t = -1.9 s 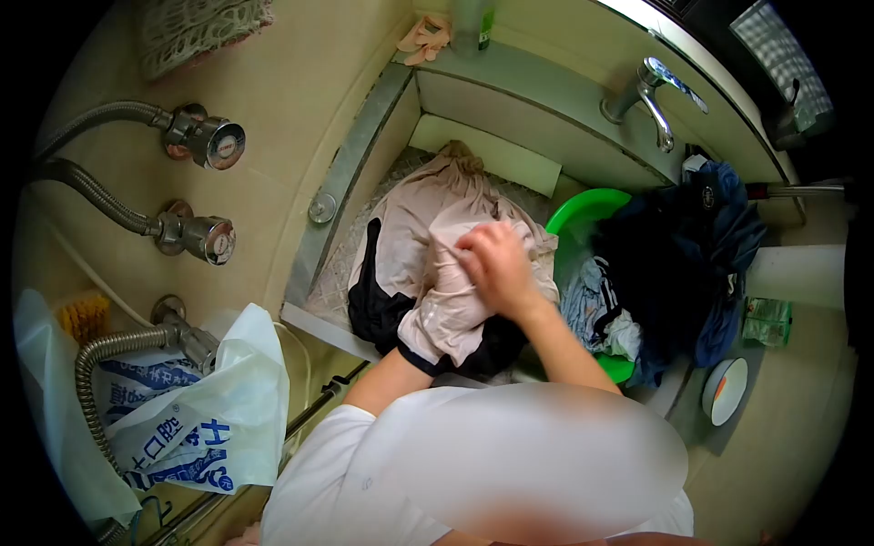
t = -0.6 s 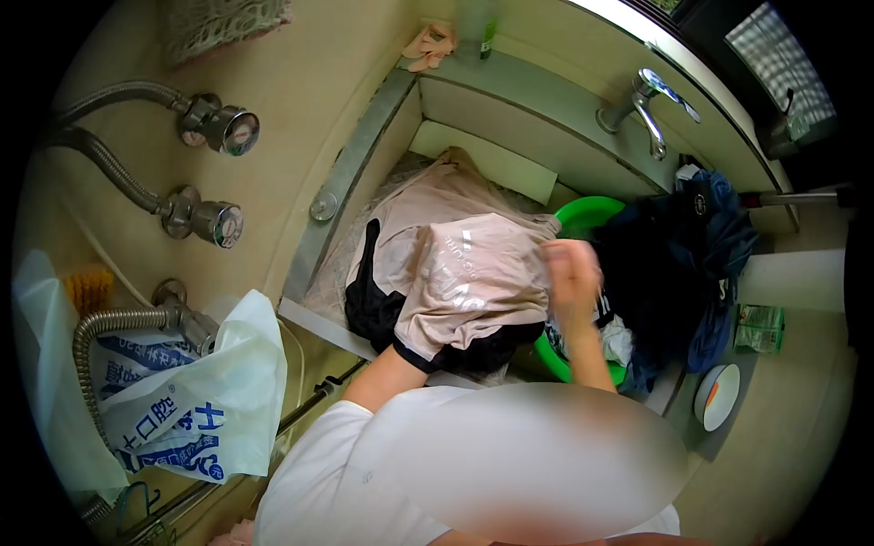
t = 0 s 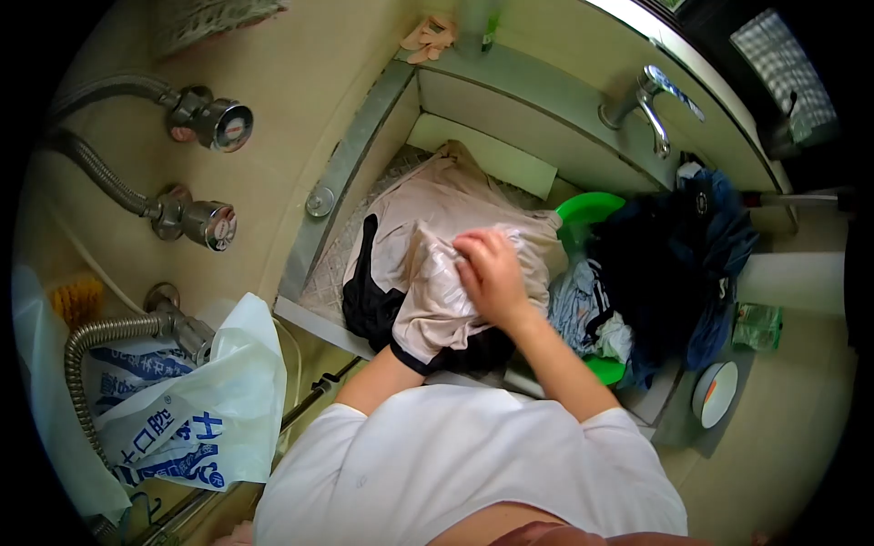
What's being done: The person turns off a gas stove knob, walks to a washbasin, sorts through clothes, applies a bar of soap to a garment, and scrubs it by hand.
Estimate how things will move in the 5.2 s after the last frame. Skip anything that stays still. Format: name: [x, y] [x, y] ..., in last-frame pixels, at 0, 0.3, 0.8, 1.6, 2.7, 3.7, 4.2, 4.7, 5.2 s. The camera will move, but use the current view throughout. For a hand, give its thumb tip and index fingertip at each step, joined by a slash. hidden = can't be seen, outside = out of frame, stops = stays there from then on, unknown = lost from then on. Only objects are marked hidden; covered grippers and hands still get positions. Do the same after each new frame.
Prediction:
small yellowish soap bar: hidden hidden hidden hidden [551, 254] [550, 268] [557, 268] [549, 272] [549, 273]
left hand: [481, 270]/[483, 241] [493, 262]/[493, 232] [491, 276]/[490, 243] [490, 277]/[490, 251] [508, 272]/[510, 241] [511, 276]/[509, 248] [508, 273]/[510, 248] [522, 265]/[522, 249] [511, 268]/[509, 241]
right hand: [465, 260]/[466, 245] [538, 211]/[540, 211] [465, 324]/[474, 317] [475, 243]/[480, 238] [521, 266]/[538, 260] [511, 265]/[538, 270] [525, 269]/[535, 268] [523, 268]/[527, 268] [523, 269]/[526, 270]

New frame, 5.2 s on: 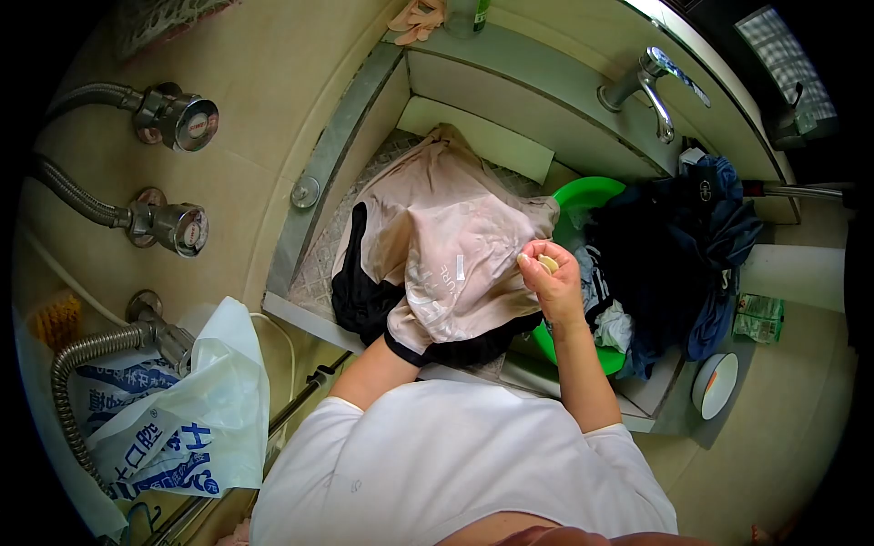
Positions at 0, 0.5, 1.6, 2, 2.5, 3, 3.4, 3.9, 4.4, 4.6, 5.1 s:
pale pink shirt with black sleeves: [441, 246] [441, 247] [440, 249] [440, 248] [442, 252] [442, 248] [449, 261] [453, 259] [442, 252] [446, 250] [466, 239]
small yellowish soap bar: [548, 262] [543, 253] [542, 251] [535, 273] hidden hidden hidden hidden hidden hidden [543, 295]
left hand: [508, 258]/[505, 229] [510, 260]/[508, 235] [506, 265]/[506, 237] [506, 260]/[503, 234] [502, 274]/[505, 240] [499, 278]/[510, 238] [458, 228]/[512, 228] [448, 234]/[502, 227] [468, 262]/[495, 252] [467, 271]/[482, 262] [453, 544]/[506, 540]
right hand: [520, 259]/[524, 259] [507, 251]/[522, 253] [507, 253]/[530, 255] [527, 255]/[532, 259] [497, 216]/[497, 217] [546, 207]/[547, 209] [566, 231]/[569, 236] [535, 233]/[541, 231] [488, 260]/[499, 258] [472, 324]/[478, 318] [522, 297]/[523, 296]

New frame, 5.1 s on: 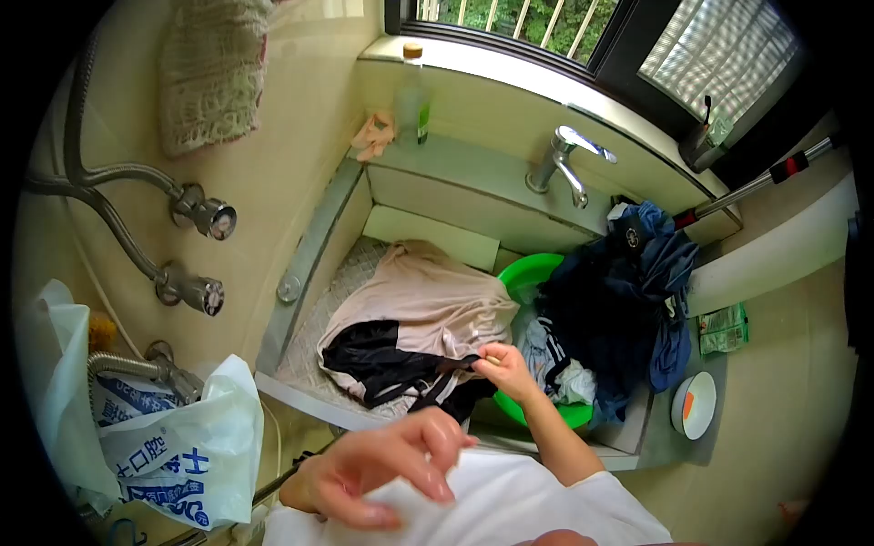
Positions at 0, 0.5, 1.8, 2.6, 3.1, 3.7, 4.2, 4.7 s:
pale pink shirt with black sleeves: [421, 321] [419, 319] [403, 329] [400, 317] [416, 320] [422, 323] [419, 337] [404, 347]
small yellowish soap bar: [492, 359] [493, 360] hidden hidden hidden [429, 357] [405, 428] hidden
left hand: [402, 516]/[438, 499] outside [380, 304]/[396, 285] [392, 300]/[411, 286] [385, 316]/[386, 312] [397, 309]/[409, 293] [403, 299]/[416, 285] [383, 305]/[392, 288]
right hand: [474, 364]/[474, 363] [473, 363]/[474, 364] [437, 440]/[453, 430] [375, 338]/[364, 331] [393, 315]/[400, 307] [409, 360]/[407, 357] [391, 445]/[403, 435] [381, 297]/[390, 291]

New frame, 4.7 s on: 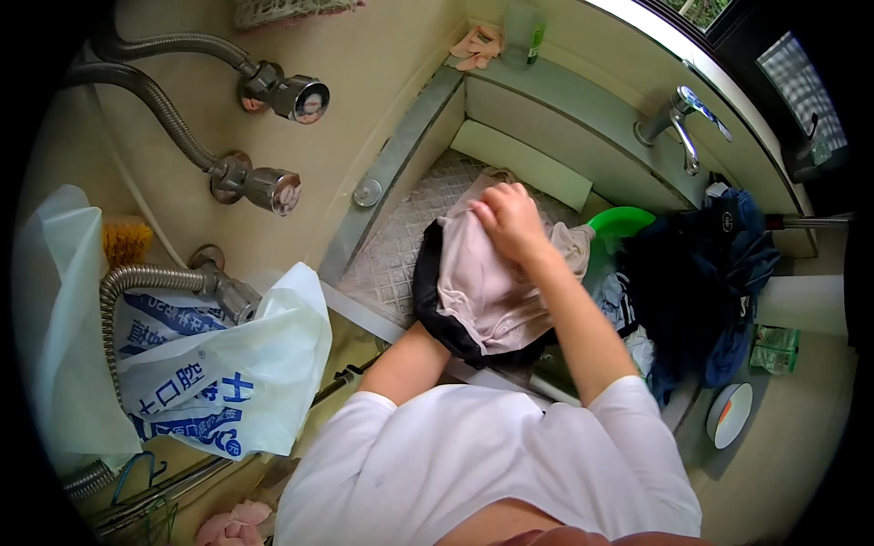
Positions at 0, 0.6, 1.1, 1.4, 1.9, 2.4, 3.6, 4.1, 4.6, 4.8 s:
pale pink shirt with black sleeves: [492, 276] [497, 273] [504, 269] [511, 259] [493, 272] [499, 269] [497, 265] [500, 262] [510, 246] [502, 263]
small yellowish soap bar: hidden hidden [515, 280] [473, 325] hidden hidden hidden [582, 216] [530, 270] [454, 326]
left hand: [480, 226]/[494, 209] [478, 213]/[507, 208] [510, 230]/[512, 210] [516, 225]/[523, 207] [514, 216]/[524, 201] [507, 208]/[517, 196] [511, 222]/[520, 215] [511, 221]/[516, 212] [455, 289]/[450, 283] [509, 227]/[529, 221]
right hand: [474, 216]/[484, 212] [509, 202]/[510, 198] [486, 283]/[491, 281] [448, 334]/[452, 329] [484, 222]/[484, 215] [547, 199]/[544, 200] [474, 245]/[482, 238] [558, 209]/[557, 214] [498, 281]/[505, 281] [430, 340]/[433, 330]

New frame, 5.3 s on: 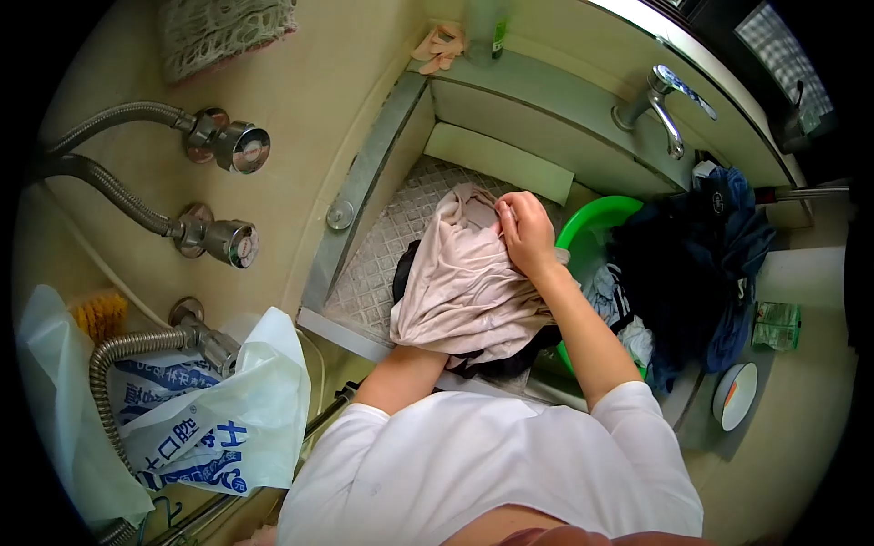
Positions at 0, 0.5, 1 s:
left hand: [466, 234]/[473, 213] [458, 228]/[493, 208] [465, 224]/[483, 232]
right hand: [501, 206]/[502, 204] [472, 262]/[464, 262] [595, 251]/[596, 250]

